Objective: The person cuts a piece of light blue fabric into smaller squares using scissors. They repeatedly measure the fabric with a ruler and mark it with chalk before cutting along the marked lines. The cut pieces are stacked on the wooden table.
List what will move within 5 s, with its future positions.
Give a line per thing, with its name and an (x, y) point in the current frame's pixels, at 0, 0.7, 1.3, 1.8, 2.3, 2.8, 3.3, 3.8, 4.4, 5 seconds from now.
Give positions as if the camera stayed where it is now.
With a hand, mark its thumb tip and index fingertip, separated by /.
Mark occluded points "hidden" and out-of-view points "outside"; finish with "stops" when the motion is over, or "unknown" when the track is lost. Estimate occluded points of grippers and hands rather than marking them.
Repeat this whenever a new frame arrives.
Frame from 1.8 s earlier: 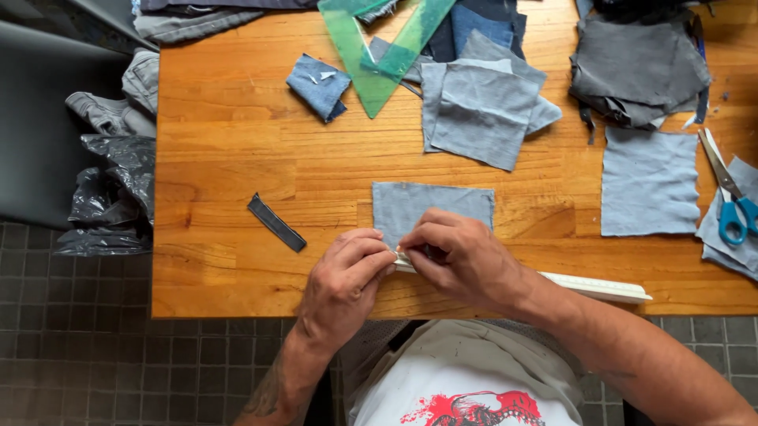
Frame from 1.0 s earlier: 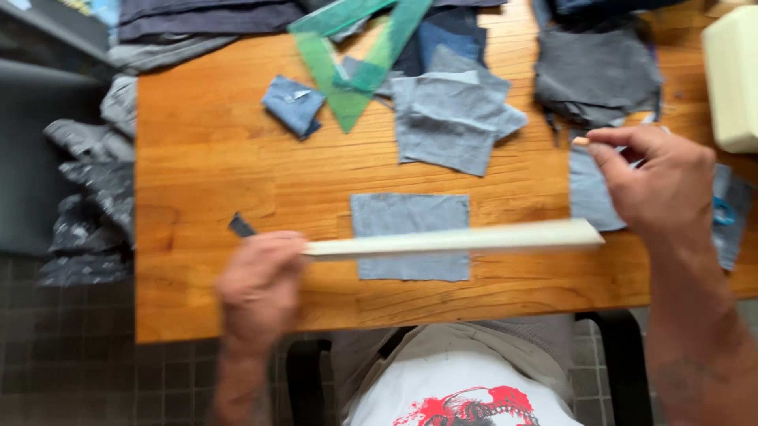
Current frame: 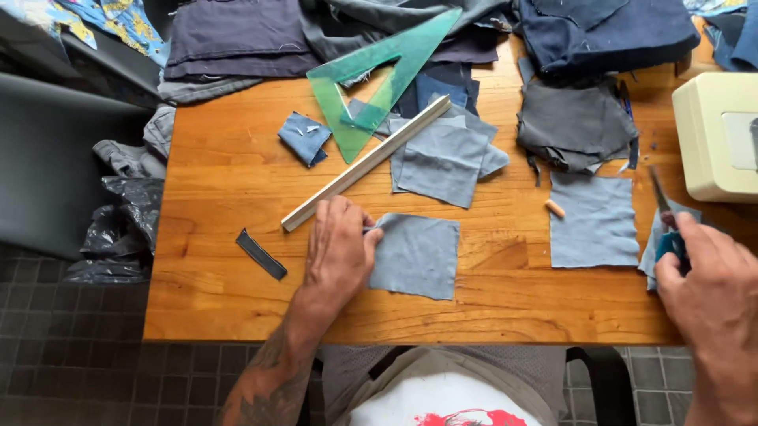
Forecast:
blue-handled scissors: (668, 222) (482, 343) (424, 322) (420, 308) (420, 310) (420, 305) (421, 296) (420, 289) (420, 281) (427, 283)
light blue fabric piece: (411, 254) (438, 229) (433, 235) (431, 234) (431, 235) (431, 236) (432, 236) (430, 236) (429, 232) (435, 236)
left hand: (383, 233)/(370, 230) (404, 237)/(388, 222) (407, 264)/(397, 239) (412, 273)/(399, 244) (412, 274)/(399, 242) (416, 276)/(398, 235) (418, 276)/(402, 235) (419, 278)/(403, 231) (417, 271)/(385, 207) (415, 240)/(397, 206)
right hand: (681, 256)/(677, 217) (497, 383)/(470, 350) (433, 351)/(413, 331) (433, 340)/(412, 320) (431, 344)/(416, 319) (433, 342)/(419, 314) (436, 334)/(420, 305) (437, 325)/(423, 300) (436, 325)/(424, 294) (437, 325)/(427, 294)

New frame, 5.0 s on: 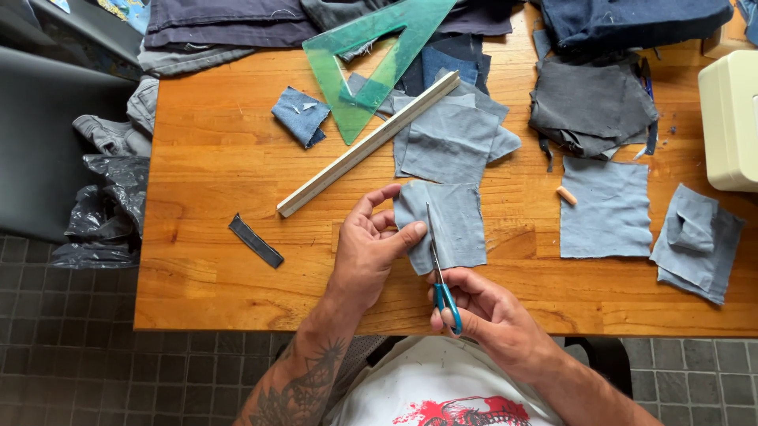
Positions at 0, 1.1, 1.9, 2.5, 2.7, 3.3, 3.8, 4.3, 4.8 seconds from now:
blue-handled scissors: (439, 278) (435, 279) (441, 283) (425, 284) (431, 302) (405, 276) (401, 267) (408, 264) (407, 258)
light blue fabric piece: (444, 225) (435, 228) (428, 230) (426, 236) (423, 235) (423, 234) (426, 233) stops
left hand: (422, 227)/(402, 190) (419, 235)/(404, 188) (414, 220)/(418, 214) (408, 236)/(414, 228) (401, 240)/(409, 231) (406, 253)/(389, 221) (409, 266)/(395, 233) (412, 271)/(398, 250) (414, 268)/(401, 250)
right hand: (444, 317)/(432, 283) (446, 320)/(431, 284) (455, 326)/(437, 288) (452, 321)/(428, 295) (465, 338)/(436, 313) (440, 305)/(417, 286) (430, 300)/(412, 288) (429, 306)/(413, 282) (428, 299)/(411, 273)

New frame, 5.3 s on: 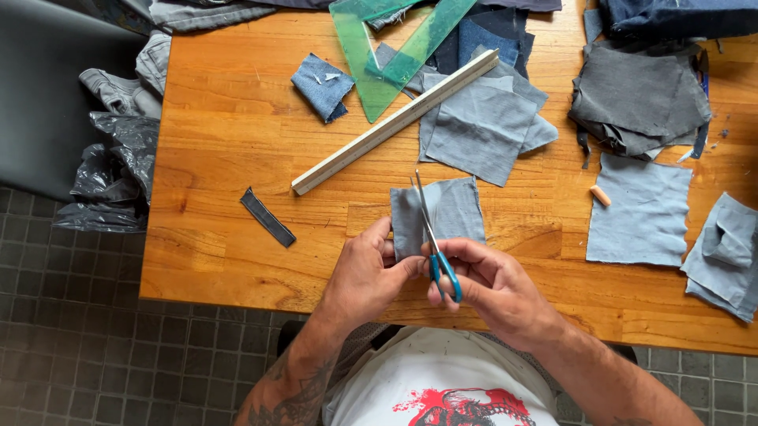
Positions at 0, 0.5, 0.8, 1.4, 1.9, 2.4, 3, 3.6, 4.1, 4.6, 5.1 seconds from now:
blue-handled scissors: (434, 244) (427, 225) (492, 222) (579, 199) (589, 189) (589, 189) (589, 189) (589, 189) (589, 189) (589, 189) (573, 206)
light blue fabric piece: (439, 217) (445, 205) (449, 232) (449, 232) (449, 232) (449, 232) (458, 253) (450, 248) (452, 244) (446, 236) (446, 247)
narrow light blue fabric strip: hidden hidden (391, 229) (321, 214) stops
left hand: (426, 263)/(410, 250) (425, 261)/(417, 240) (403, 249)/(395, 221) (421, 222)/(404, 188) (489, 253)/(470, 196) (483, 268)/(467, 205) (486, 238)/(475, 215) (492, 212)/(489, 214) (487, 206)/(489, 212) (473, 196)/(476, 203) (488, 234)/(479, 214)
right hand: (446, 284)/(428, 252) (435, 257)/(422, 225) (488, 240)/(491, 195) (567, 230)/(556, 213) (479, 201)/(520, 203) (477, 202)/(508, 208) (492, 212)/(486, 213) (488, 224)/(492, 214) (504, 212)/(501, 210) (537, 209)/(539, 202) (569, 234)/(577, 190)

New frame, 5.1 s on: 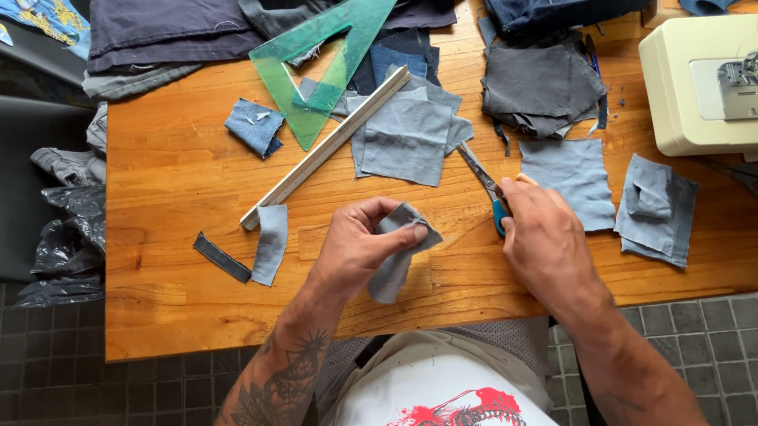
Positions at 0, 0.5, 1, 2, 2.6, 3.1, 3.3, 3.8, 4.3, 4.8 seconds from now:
blue-handled scissors: (493, 192) (491, 224) (484, 250) (487, 253) (481, 254) (483, 249) (479, 253) (483, 248) (477, 249) (475, 246)
light blue fabric piece: (399, 253) (417, 254) (429, 265) (438, 267) (437, 274) stops
left hand: (425, 232)/(415, 216) (423, 232)/(410, 221) (433, 251)/(424, 216) (439, 253)/(429, 239) (440, 253)/(446, 245) (439, 251)/(448, 244) (442, 257)/(452, 247) (436, 252)/(443, 242) (437, 253)/(447, 245) (438, 251)/(450, 245)
right hand: (505, 218)/(501, 177) (505, 260)/(499, 211) (508, 280)/(492, 242) (518, 280)/(493, 251) (514, 283)/(486, 246) (520, 275)/(490, 246) (514, 281)/(486, 247) (520, 272)/(489, 243) (514, 275)/(485, 244) (511, 273)/(481, 241)

